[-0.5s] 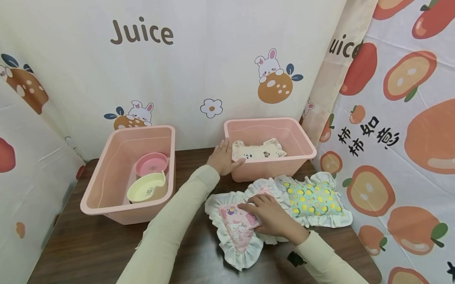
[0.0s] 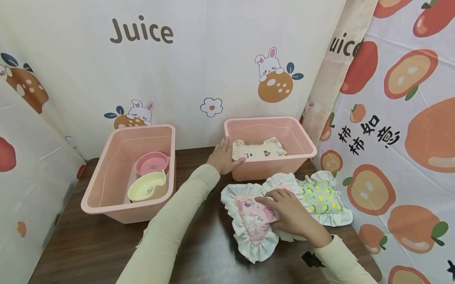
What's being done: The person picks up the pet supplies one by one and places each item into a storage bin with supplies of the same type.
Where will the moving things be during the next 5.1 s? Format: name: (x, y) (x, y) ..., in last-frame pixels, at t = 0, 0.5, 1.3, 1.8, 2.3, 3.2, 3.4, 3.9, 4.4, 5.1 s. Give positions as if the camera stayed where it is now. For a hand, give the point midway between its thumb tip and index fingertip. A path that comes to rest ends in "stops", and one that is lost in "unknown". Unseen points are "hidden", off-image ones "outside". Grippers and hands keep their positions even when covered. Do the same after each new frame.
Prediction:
pink patterned pillow with white ruffle: (267, 213) (290, 203) (299, 168) (294, 142) (287, 126) (266, 130) (263, 135) (260, 141) (257, 146) (257, 147)
right hand: (264, 214) (288, 204) (300, 171) (296, 144) (287, 125) (263, 130) (259, 136) (255, 144) (254, 148) (254, 149)

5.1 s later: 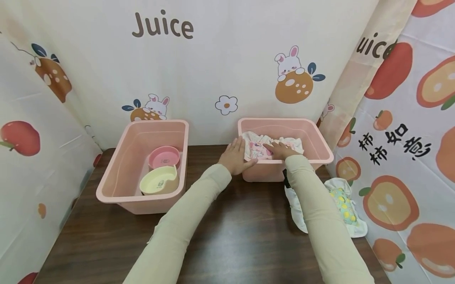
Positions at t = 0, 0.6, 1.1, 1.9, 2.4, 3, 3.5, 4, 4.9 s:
right hand: (268, 150) (265, 152) (265, 151) (264, 147) (274, 145) (299, 163) (316, 187) (320, 206) (317, 207)

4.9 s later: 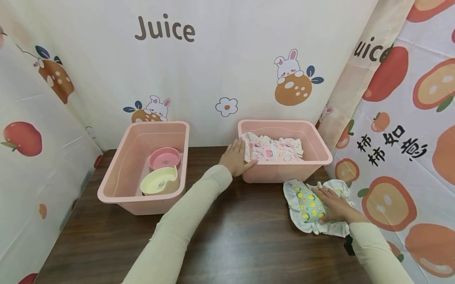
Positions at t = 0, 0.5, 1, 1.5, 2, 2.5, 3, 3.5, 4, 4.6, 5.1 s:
green lemon-print pillow with white ruffle: (321, 205) (320, 206) (319, 207) (318, 209) (316, 207) (316, 200) (316, 182) (306, 159) (297, 144) (287, 134) (281, 139)
right hand: (317, 207) (316, 207) (317, 206) (316, 207) (313, 205) (314, 199) (316, 183) (308, 159) (297, 142) (286, 132) (278, 138)

